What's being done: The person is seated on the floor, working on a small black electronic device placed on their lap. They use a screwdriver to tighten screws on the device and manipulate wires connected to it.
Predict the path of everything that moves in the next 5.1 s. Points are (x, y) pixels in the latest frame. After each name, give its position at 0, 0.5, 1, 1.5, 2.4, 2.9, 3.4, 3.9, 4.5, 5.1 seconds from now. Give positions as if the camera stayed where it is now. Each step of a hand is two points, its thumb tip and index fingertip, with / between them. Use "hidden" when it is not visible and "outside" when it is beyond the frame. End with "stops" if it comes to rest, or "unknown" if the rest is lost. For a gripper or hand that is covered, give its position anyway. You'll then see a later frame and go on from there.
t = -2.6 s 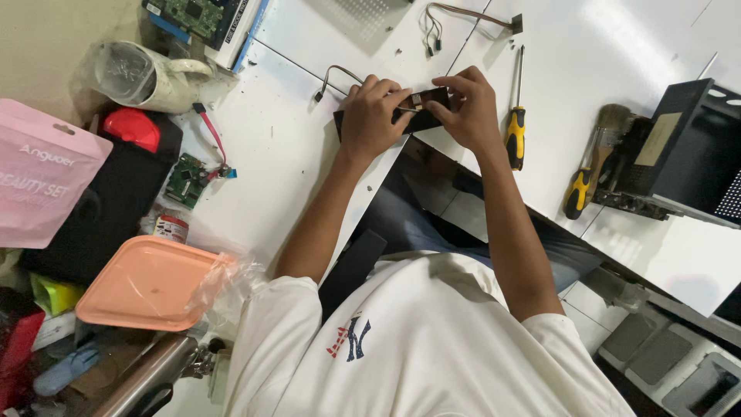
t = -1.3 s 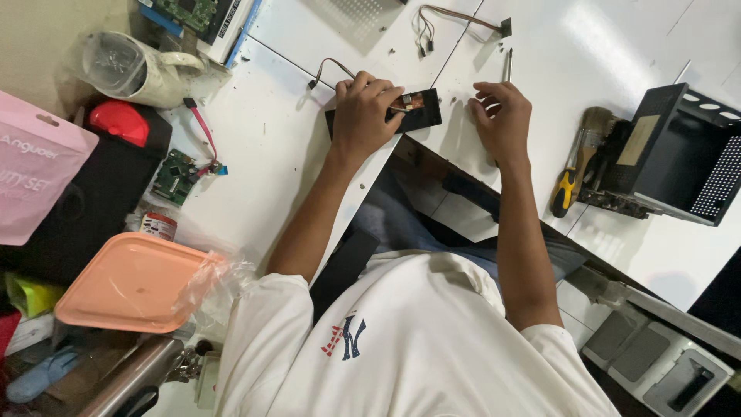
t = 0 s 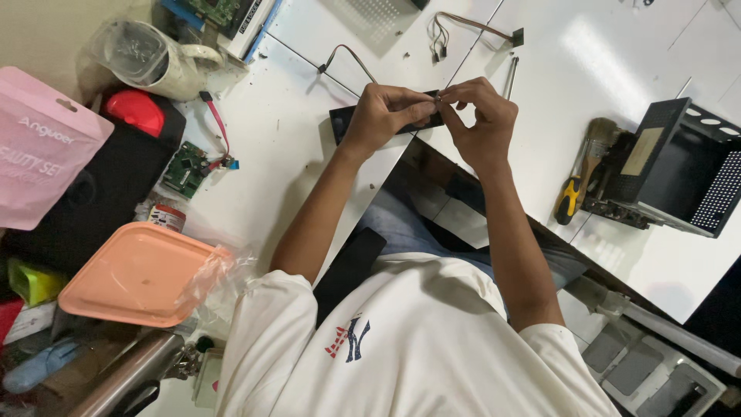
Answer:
long yellow and black screwdriver: (509, 87) (509, 87) (509, 87) (509, 87) (542, 126) (580, 128) (610, 156) (561, 157) (571, 157) (567, 154)
small silver screw: (438, 101) (433, 105) (431, 108) (444, 107) (426, 100) (418, 93) (431, 112) stops
left hand: (434, 108)/(436, 103) (434, 108)/(432, 99) (432, 113)/(429, 108) (440, 112)/(445, 107) (426, 101)/(426, 92) (419, 96)/(418, 87) (433, 117)/(432, 110) stops
right hand: (439, 100)/(444, 103) (438, 103)/(436, 116) (434, 108)/(431, 107) (439, 107)/(435, 109) (492, 130)/(515, 111) (535, 139)/(559, 117) (575, 150)/(614, 138) (537, 145)/(573, 131) (534, 144)/(571, 127) (525, 143)/(562, 125)

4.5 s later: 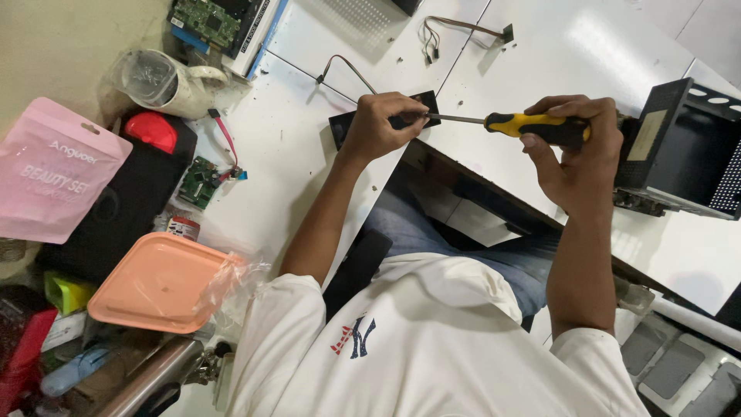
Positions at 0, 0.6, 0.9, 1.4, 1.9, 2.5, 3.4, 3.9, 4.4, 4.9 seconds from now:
long yellow and black screwdriver: (515, 124) (509, 122) (467, 102) (441, 95) (431, 99) (429, 90) (415, 85) (423, 84) (415, 81) (415, 80)
small silver screw: (428, 115) (427, 115) (408, 106) (401, 110) (399, 112) hidden hidden hidden hidden hidden
left hand: (425, 119)/(428, 110) (424, 120)/(426, 111) (409, 110)/(408, 102) (399, 117)/(402, 109) (397, 115)/(406, 108) (394, 117)/(402, 110) (406, 113)/(399, 111) (397, 119)/(410, 107) (389, 113)/(394, 107) (392, 118)/(406, 96)
right hand: (524, 132)/(558, 112) (515, 132)/(549, 111) (464, 111)/(483, 85) (433, 107)/(448, 81) (428, 109)/(439, 89) (416, 102)/(428, 78) (411, 90)/(415, 72) (421, 86)/(424, 66) (409, 80)/(414, 66) (405, 84)/(408, 64)

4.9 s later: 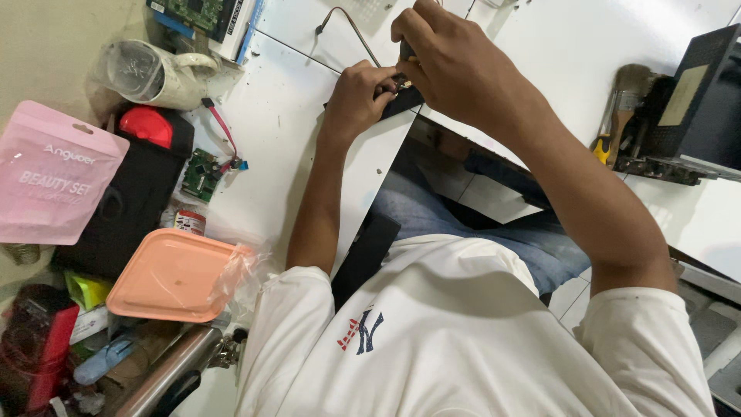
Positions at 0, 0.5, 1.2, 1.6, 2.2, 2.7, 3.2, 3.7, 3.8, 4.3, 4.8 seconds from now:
long yellow and black screwdriver: (406, 56) (406, 61) (407, 60) (409, 63) (412, 68) (423, 69) stops
left hand: (392, 95)/(405, 70) (408, 101)/(401, 91) (403, 95)/(408, 85) (406, 95)/(400, 85) (400, 113)/(390, 93) (404, 112)/(383, 106) (405, 113)/(380, 108) (406, 112)/(381, 108) (406, 113)/(384, 106) (407, 111)/(403, 92) (408, 112)/(403, 93)
right hand: (399, 60)/(400, 36) (397, 63)/(408, 44) (391, 60)/(424, 49) (403, 60)/(416, 52) (418, 68)/(404, 40) (414, 45)/(445, 68) (429, 79)/(415, 46) (417, 34)/(438, 42) (421, 61)/(424, 33) (416, 35)/(430, 23) (441, 70)/(420, 45)

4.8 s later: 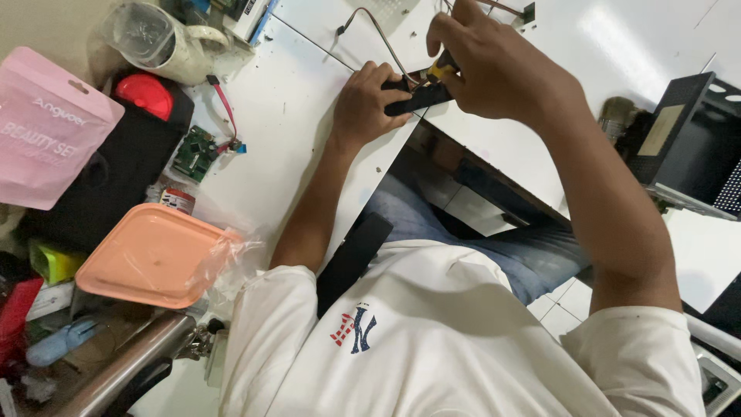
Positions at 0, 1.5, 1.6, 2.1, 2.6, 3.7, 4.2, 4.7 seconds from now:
long yellow and black screwdriver: (439, 71) (444, 77) (441, 77) (423, 81) (435, 73) (434, 73) (538, 71) (517, 100)
left hand: (411, 115)/(409, 96) (410, 116)/(406, 96) (409, 115)/(405, 95) (409, 115)/(408, 87) (411, 113)/(407, 80) (413, 108)/(407, 84) (412, 109)/(411, 88) (414, 122)/(418, 103)
right hand: (454, 75)/(437, 48) (445, 92)/(445, 51) (450, 84)/(439, 61) (422, 85)/(411, 50) (428, 77)/(433, 24) (427, 81)/(423, 50) (568, 65)/(562, 52) (522, 117)/(530, 101)

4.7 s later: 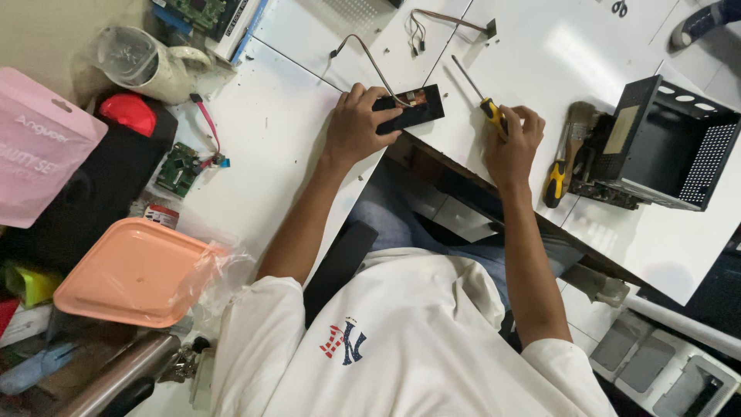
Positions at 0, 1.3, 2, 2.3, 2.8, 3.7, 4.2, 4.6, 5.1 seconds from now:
black plastic panel with circuit board and wire: (397, 111) (394, 115) (392, 117) (393, 117) (392, 117) (416, 116) (428, 114) stops
small silver screw: (446, 94) (442, 105) (412, 106) (413, 106) (413, 106) hidden hidden hidden hidden
left hand: (396, 133)/(398, 115) (393, 137)/(390, 110) (394, 136)/(387, 115) (394, 135)/(387, 115) (395, 136)/(388, 115) (409, 139)/(410, 118) (432, 134)/(432, 109) stops
right hand: (496, 124)/(502, 109) (445, 107)/(438, 106) (420, 111)/(415, 109) (421, 110)/(416, 108) (420, 108)/(416, 106) (443, 111)/(437, 115) (449, 116)/(445, 112) stops

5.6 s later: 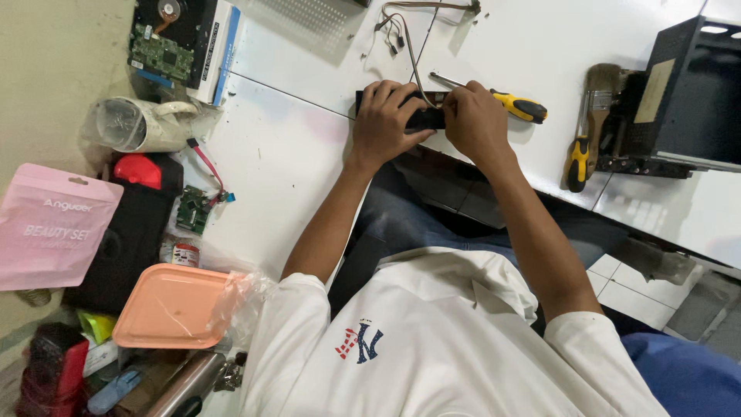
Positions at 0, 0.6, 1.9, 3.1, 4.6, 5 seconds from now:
left hand: (430, 131)/(422, 108) (434, 128)/(422, 105) (441, 125)/(428, 106) (447, 128)/(440, 120) (451, 124)/(438, 116) (452, 125)/(451, 120)

